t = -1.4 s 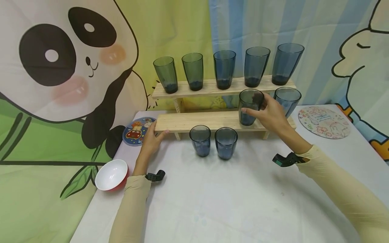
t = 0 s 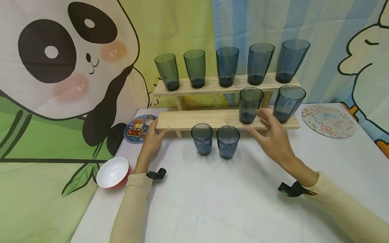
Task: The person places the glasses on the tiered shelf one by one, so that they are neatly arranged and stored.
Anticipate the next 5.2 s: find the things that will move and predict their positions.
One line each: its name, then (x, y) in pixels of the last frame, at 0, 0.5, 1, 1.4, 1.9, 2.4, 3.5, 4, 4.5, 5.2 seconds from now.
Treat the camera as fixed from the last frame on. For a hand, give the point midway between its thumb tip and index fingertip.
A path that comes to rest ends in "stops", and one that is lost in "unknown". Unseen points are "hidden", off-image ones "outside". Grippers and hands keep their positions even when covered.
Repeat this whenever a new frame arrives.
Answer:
translucent blue-gray glass: (228, 142) (227, 142) (227, 141) (228, 142) (226, 125) (216, 106) stops
right hand: (251, 118) (224, 140) (223, 139) (223, 139) (222, 122) (213, 103) (214, 103) (216, 124) (199, 138) (196, 139)

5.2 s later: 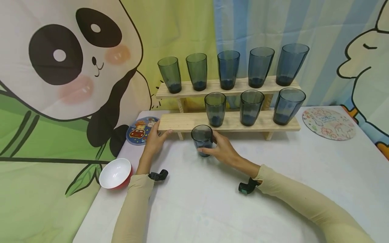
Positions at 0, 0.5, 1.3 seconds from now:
translucent blue-gray glass: (202, 140) (191, 129) (182, 110)
right hand: (198, 140) (187, 129) (179, 107)

